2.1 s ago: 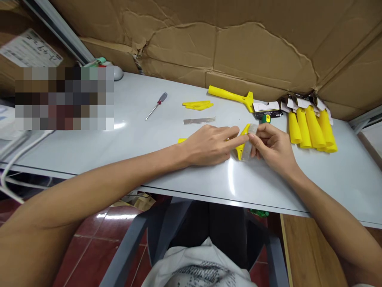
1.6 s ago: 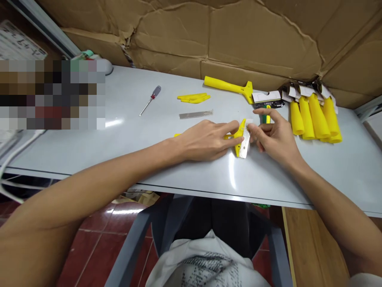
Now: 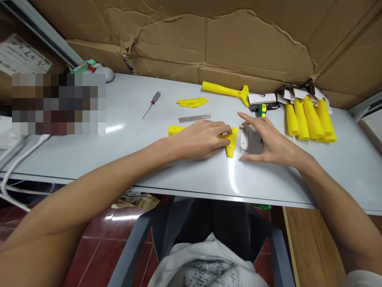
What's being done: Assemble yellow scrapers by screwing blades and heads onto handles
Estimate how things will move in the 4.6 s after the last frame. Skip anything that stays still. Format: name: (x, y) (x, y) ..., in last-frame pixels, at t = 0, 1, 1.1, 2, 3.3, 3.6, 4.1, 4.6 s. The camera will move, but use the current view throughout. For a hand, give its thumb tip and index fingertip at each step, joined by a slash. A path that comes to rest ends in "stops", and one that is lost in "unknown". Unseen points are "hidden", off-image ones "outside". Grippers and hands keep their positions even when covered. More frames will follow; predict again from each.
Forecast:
metal scraper blade: (244, 140) (241, 135) (241, 136) (236, 135) (236, 136) (235, 135) (235, 137) (235, 139)
right hand: (240, 158)/(238, 113) (242, 146)/(240, 149) (243, 148)/(241, 149) (239, 144)/(232, 141) (238, 145)/(232, 136) (237, 149)/(231, 140) (242, 144)/(233, 143) (246, 146)/(234, 145)

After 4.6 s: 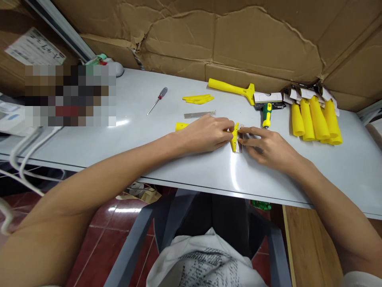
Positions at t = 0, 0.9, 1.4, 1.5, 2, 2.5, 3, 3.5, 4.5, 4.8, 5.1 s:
yellow scraper handle: (207, 132) (211, 131) (211, 131) (211, 131) (211, 131) (208, 135) (199, 134) (199, 134) (213, 142) (215, 141) (215, 138)
metal scraper blade: (239, 138) (241, 136) (242, 139) (241, 142) (240, 142) (240, 142) (240, 142) (240, 142) (245, 134) (246, 131) (248, 130)
yellow scraper head plate: (197, 97) (198, 95) (242, 128) (242, 134) (244, 140) (244, 136) (238, 133) (240, 136) (244, 134) (246, 133) (246, 129)
left hand: (229, 137)/(226, 140) (198, 94)/(201, 91) (234, 136)/(243, 140) (235, 139)/(244, 140) (233, 143)/(248, 129) (235, 145)/(242, 124) (254, 193)/(256, 181) unknown
right hand: (249, 145)/(237, 144) (249, 141)/(237, 139) (244, 138)/(245, 131) (244, 136)/(246, 138) (245, 138)/(247, 141) (244, 135)/(247, 138) (245, 134)/(250, 143) (244, 134)/(246, 139) (243, 130)/(242, 137) (243, 130)/(246, 141) (243, 128)/(248, 138)

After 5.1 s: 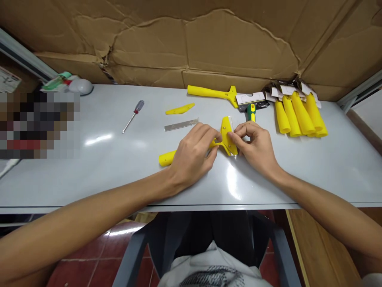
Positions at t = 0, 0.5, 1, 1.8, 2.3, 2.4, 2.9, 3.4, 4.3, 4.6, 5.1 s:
yellow scraper handle: (196, 151) (194, 148) (193, 143) (194, 143) (191, 143) (191, 142) (191, 144) (190, 144) (191, 143) (191, 142) (194, 143)
left hand: (213, 143)/(219, 145) (215, 141)/(221, 145) (216, 141)/(222, 142) (229, 146)/(223, 126) (226, 140)/(224, 126) (227, 140)/(224, 126) (230, 141)/(224, 127) (228, 141)/(224, 129) (220, 140)/(223, 127) (218, 140)/(223, 129) (220, 142)/(223, 131)
right hand: (227, 133)/(234, 144) (225, 132)/(236, 139) (226, 134)/(235, 143) (221, 145)/(229, 140) (228, 140)/(233, 135) (228, 140)/(233, 135) (228, 140)/(233, 137) (228, 140)/(233, 136) (257, 126)/(255, 125) (277, 149)/(279, 138) (268, 150)/(266, 148)

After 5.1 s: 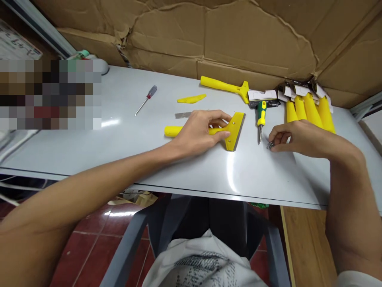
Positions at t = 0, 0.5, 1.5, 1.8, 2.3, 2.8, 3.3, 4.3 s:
yellow scraper handle: (204, 132) (204, 132) (203, 132) (204, 133) (204, 134) (200, 129) (185, 96) (208, 141)
metal scraper blade: (239, 132) (240, 133) (239, 134) (240, 135) (241, 136) (237, 129) (217, 88) (245, 144)
yellow scraper head plate: (234, 132) (234, 132) (233, 133) (234, 134) (235, 135) (231, 129) (210, 91) (240, 143)
small metal screw: hidden (273, 141) (287, 107) (278, 109) (273, 105) (297, 97) (294, 99) hidden
left hand: (229, 134)/(232, 124) (229, 135)/(233, 124) (230, 136)/(233, 125) (230, 136)/(233, 125) (230, 137)/(234, 127) (228, 132)/(229, 121) (220, 96)/(207, 84) (232, 145)/(237, 134)
right hand: (273, 148)/(272, 147) (276, 141)/(275, 143) (287, 114)/(290, 110) (276, 112)/(280, 108) (272, 106)/(276, 109) (296, 95)/(300, 92) (289, 100)/(293, 104) (240, 138)/(243, 133)

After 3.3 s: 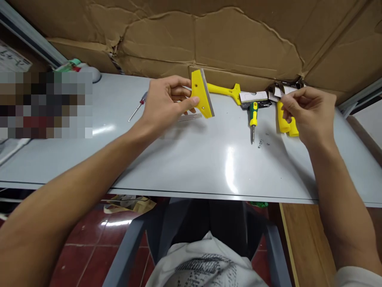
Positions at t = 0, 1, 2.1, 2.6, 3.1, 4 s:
yellow scraper handle: (176, 100) (202, 143) (203, 142) (203, 141) (199, 139) (186, 124)
metal scraper blade: (207, 92) (238, 144) (238, 147) (238, 146) (234, 142) (215, 117)
yellow scraper head plate: (201, 94) (233, 144) (232, 145) (232, 144) (227, 142) (209, 118)
left hand: (211, 99)/(198, 88) (225, 146)/(229, 135) (227, 147)/(225, 140) (226, 146)/(224, 138) (226, 141)/(225, 131) (213, 120)/(207, 112)
right hand: (277, 100)/(281, 103) (231, 139)/(235, 134) (229, 135)/(232, 141) (238, 128)/(238, 142) (226, 139)/(235, 140) (268, 134)/(267, 135)

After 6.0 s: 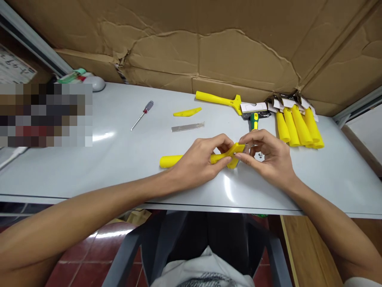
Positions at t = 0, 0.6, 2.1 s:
yellow scraper handle: (201, 160) (196, 155) (201, 151)
right hand: (232, 161)/(240, 147) (236, 157)/(239, 154) (252, 129)/(261, 109)

